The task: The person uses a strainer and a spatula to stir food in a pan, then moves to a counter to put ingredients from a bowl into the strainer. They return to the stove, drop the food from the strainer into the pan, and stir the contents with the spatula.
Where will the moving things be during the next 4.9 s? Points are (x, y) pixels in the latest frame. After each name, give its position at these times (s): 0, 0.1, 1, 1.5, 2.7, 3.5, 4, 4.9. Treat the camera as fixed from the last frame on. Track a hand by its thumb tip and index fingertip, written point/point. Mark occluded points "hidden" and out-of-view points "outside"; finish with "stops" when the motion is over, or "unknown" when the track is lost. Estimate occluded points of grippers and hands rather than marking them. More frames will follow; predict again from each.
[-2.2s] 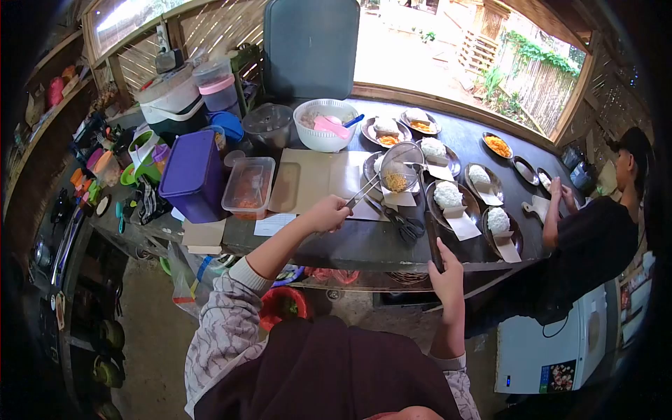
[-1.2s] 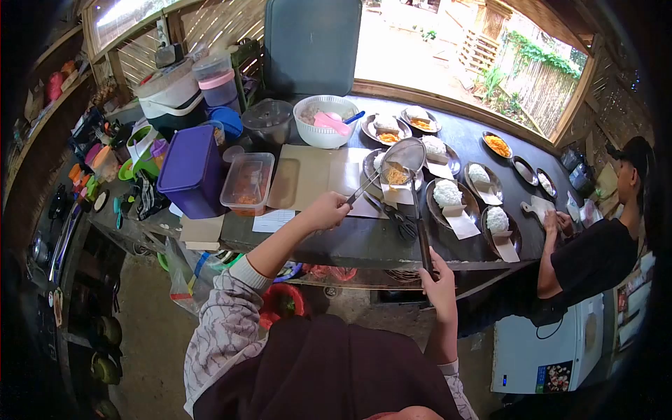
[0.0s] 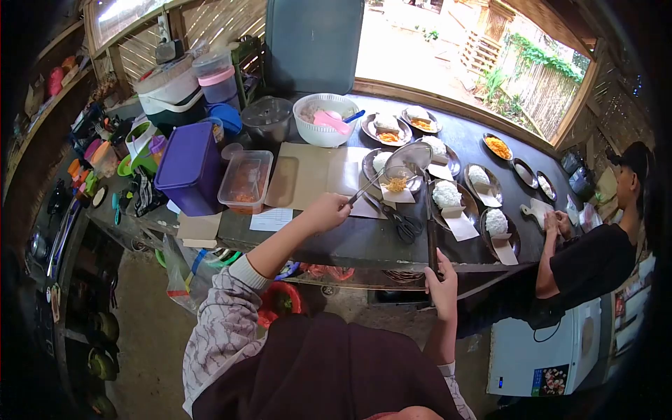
wire mesh strainer: (403, 165) (402, 166) (404, 165) (403, 168) (379, 151) (331, 197) (114, 332) (56, 277)
metal spatula with dark handle: (430, 226) (425, 226) (425, 229) (424, 233) (435, 235) (404, 261) (197, 364) (85, 291)
left hand: (348, 204)/(347, 207) (348, 206)/(348, 208) (347, 207)/(345, 208) (345, 210)/(342, 210) (346, 227)/(353, 229) (295, 297)/(306, 294) (147, 403)/(155, 400) (73, 321)/(78, 318)
right hand: (429, 269)/(436, 248) (425, 268)/(431, 249) (427, 275)/(435, 252) (431, 278)/(436, 257) (441, 275)/(445, 255) (419, 301)/(410, 280) (234, 401)/(221, 377) (94, 299)/(93, 293)

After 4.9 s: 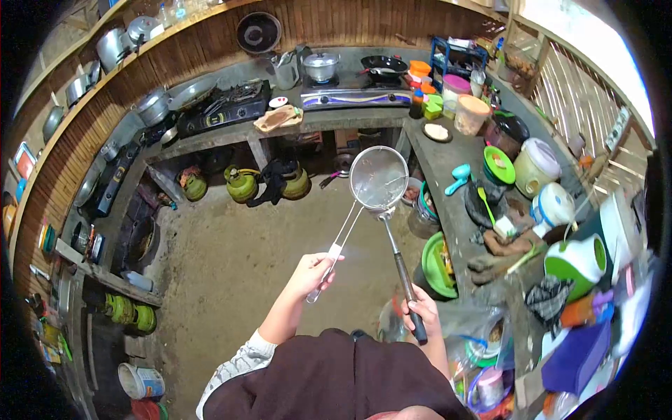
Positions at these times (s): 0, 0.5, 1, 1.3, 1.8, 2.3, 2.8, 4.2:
wire mesh strainer: (376, 184) (353, 109) (379, 66) (379, 46) (380, 54) (381, 56) (380, 56) (376, 47)
metal spatula with dark handle: (400, 262) (375, 143) (395, 94) (401, 69) (399, 60) stops
left hand: (333, 255)/(342, 258) (329, 149)/(336, 153) (360, 92)/(365, 96) (370, 69)/(373, 73) (369, 60)/(366, 57) (372, 61)/(368, 57) (371, 61)/(366, 59) (366, 63)/(367, 61)
right hand: (412, 302)/(408, 280) (389, 169)/(385, 164) (405, 112)/(402, 109) (411, 83)/(407, 80) (400, 71)/(402, 68) stops

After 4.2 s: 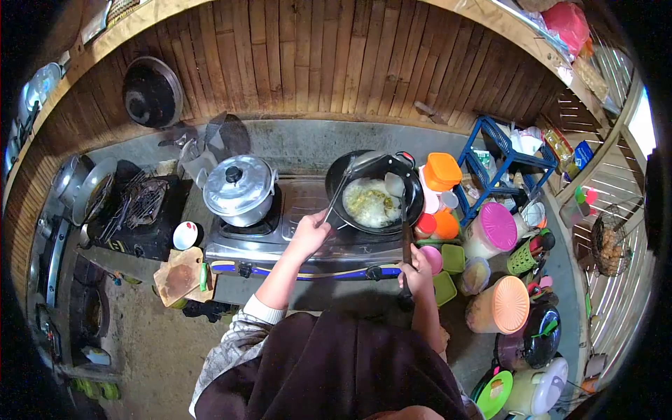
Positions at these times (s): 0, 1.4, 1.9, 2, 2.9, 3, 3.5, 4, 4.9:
wire mesh strainer: (362, 165) (340, 174) (332, 179) (333, 181) (355, 171) (369, 168) (485, 214) (526, 306) (433, 341)
metal spatula with dark handle: (405, 229) (410, 241) (415, 242) (410, 239) (385, 217) (387, 224) stops
left hand: (328, 222)/(333, 207) (307, 240)/(308, 246) (300, 248)/(303, 252) (299, 249)/(301, 254) (315, 247)/(324, 245) (326, 245)/(337, 240) (411, 272)/(414, 284) (438, 333)/(431, 340) (411, 337)/(408, 339)
right hand: (401, 262)/(412, 240) (435, 276)/(432, 258) (444, 271)/(436, 250) (436, 273)/(432, 254) (394, 249)/(394, 230) (403, 245)/(405, 226) (407, 279)/(399, 269) (456, 331)/(452, 323) (409, 382)/(413, 385)

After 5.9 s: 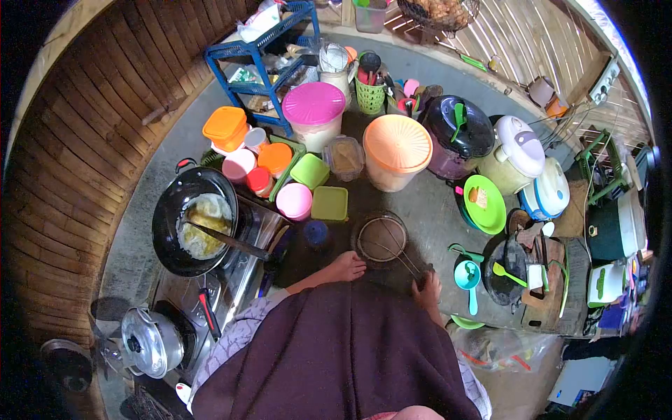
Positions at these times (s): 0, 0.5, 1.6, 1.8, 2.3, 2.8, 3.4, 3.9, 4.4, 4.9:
metal spatula with dark handle: (226, 239) (226, 239) (212, 237) (221, 234) (241, 238) (242, 218) (219, 215) (199, 215) (212, 215) (228, 226)
left hand: (360, 256)/(364, 259) (355, 250)/(366, 247) (227, 339)/(230, 325) (225, 341)/(219, 324) (201, 332)/(205, 325) (202, 321)/(197, 311) (203, 325)/(198, 315) stops
right hand: (414, 280)/(424, 270) (388, 263)/(396, 250) (240, 263)/(221, 245) (251, 255)/(234, 240) (272, 250)/(260, 237) (277, 216)/(258, 207) (238, 220)/(227, 214) (215, 220)/(204, 210) (231, 224)/(222, 214) (253, 235)/(244, 224)

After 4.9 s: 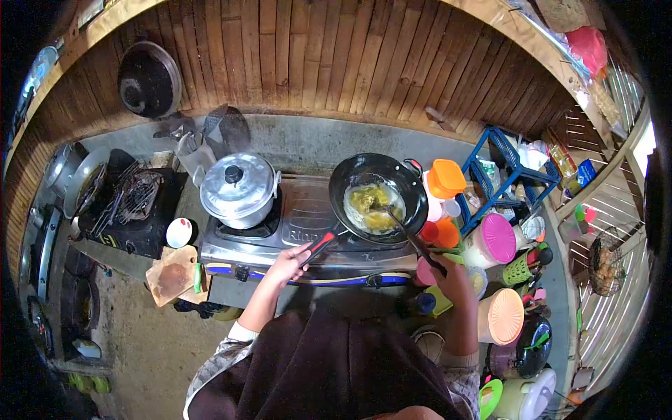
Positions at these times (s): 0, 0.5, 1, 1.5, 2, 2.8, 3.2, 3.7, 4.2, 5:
metal spatula with dark handle: (413, 238) (432, 254) (419, 251) (394, 223) (407, 234) (420, 255) (390, 237) (404, 233) (412, 246) (395, 226)
right hand: (433, 268)/(433, 255) (461, 283)/(460, 269) (440, 276)/(441, 261) (405, 250)/(410, 236) (418, 265)/(422, 254) (447, 289)/(451, 278) (406, 268)/(408, 258) (418, 262)/(423, 250) (431, 284)/(435, 270) (406, 255)/(411, 241)

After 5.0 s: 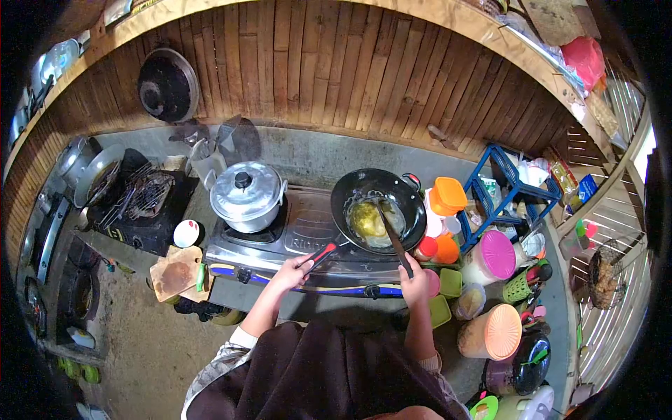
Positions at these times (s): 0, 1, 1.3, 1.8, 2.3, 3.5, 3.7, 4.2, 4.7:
metal spatula with dark handle: (393, 236) (392, 228) (394, 235) (406, 240) (398, 235) stops

